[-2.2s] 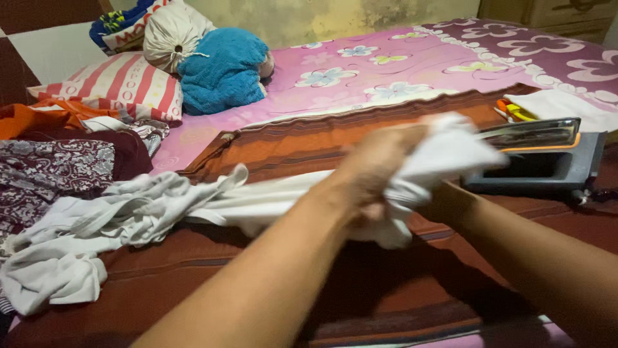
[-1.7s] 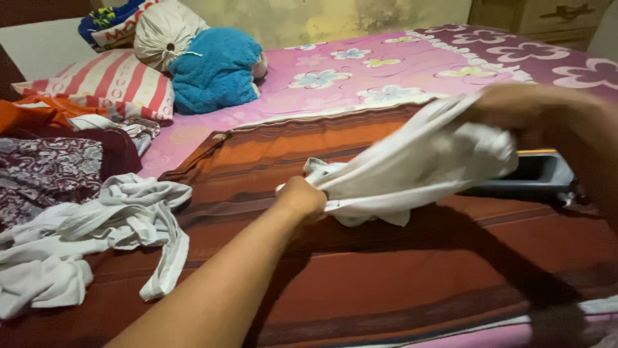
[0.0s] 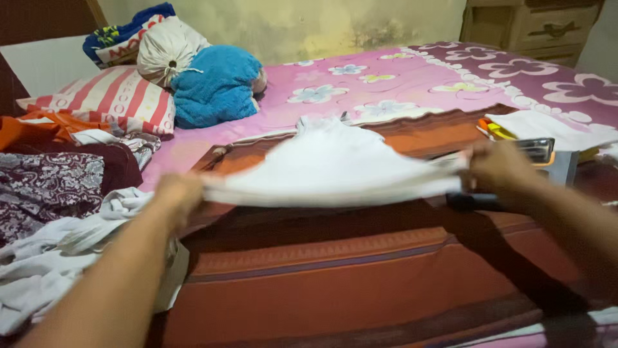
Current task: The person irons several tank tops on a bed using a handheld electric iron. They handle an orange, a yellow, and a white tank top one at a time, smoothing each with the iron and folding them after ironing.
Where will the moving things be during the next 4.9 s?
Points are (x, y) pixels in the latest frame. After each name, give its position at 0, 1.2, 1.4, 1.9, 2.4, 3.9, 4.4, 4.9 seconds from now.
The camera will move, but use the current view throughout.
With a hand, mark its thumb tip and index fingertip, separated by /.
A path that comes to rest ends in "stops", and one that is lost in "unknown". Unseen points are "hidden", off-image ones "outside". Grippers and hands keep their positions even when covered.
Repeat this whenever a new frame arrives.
white tank top: (328, 174) (336, 235) (342, 229) (342, 255) (342, 247) (324, 270) (323, 270) (338, 272)
electric iron: (531, 169) (531, 169) (531, 169) (531, 169) (531, 169) (392, 233) (324, 218) (281, 229)
left hand: (195, 176)/(206, 177) (263, 230)/(254, 229) (268, 240)/(269, 233) (264, 228)/(246, 241) (256, 201)/(253, 213) (250, 218)/(248, 240) (231, 223)/(220, 227) (224, 229)/(216, 229)
right hand: (461, 163)/(464, 174) (427, 229)/(434, 225) (456, 235)/(440, 231) (424, 195)/(433, 200) (413, 171)/(416, 174) (357, 224)/(380, 208) (296, 206)/(323, 189) (258, 220)/(282, 199)

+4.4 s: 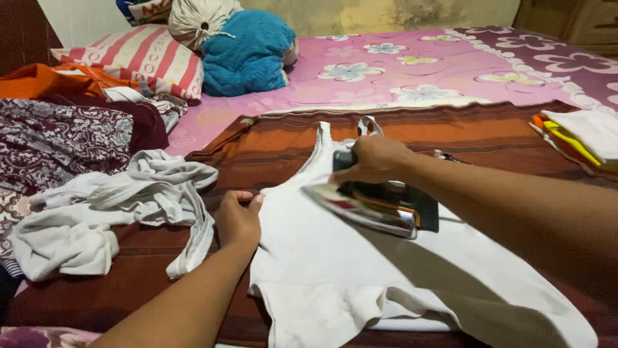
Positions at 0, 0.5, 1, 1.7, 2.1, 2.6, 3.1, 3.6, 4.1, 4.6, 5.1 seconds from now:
white tank top: (357, 256) (374, 260) (368, 281) (390, 243) (380, 245) (398, 252) (450, 196) (412, 173) (387, 138) (369, 94) (387, 36)
electric iron: (377, 201) (330, 208) (416, 248) (511, 202) (564, 204) (582, 191) stops
left hand: (260, 196)/(248, 199) (253, 202)/(245, 200) (258, 198)/(255, 198) (320, 209)/(298, 190) (289, 201)/(277, 206) (384, 154)/(389, 165) (382, 113)/(408, 128) (312, 125)/(321, 142) (272, 89)/(278, 98) (228, 43)/(240, 26) (230, 14)/(232, 14)
right hand: (331, 186)/(361, 171) (291, 196)/(316, 178) (357, 233)/(382, 216) (467, 174)/(507, 165) (467, 163)/(504, 144) (419, 169)/(407, 170) (500, 37)/(461, 52) (502, 96)/(497, 103) (519, 82)/(514, 92) (546, 24)/(535, 31) outside

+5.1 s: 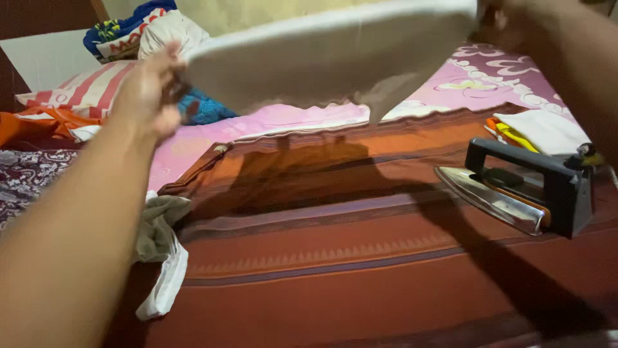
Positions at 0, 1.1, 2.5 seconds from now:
white tank top: (333, 63) (348, 235) (328, 232)
left hand: (178, 54)/(182, 53) (248, 260)/(231, 260) (364, 280)/(346, 269)
right hand: (468, 11)/(462, 18) (475, 236)/(471, 231) (298, 186)/(310, 184)

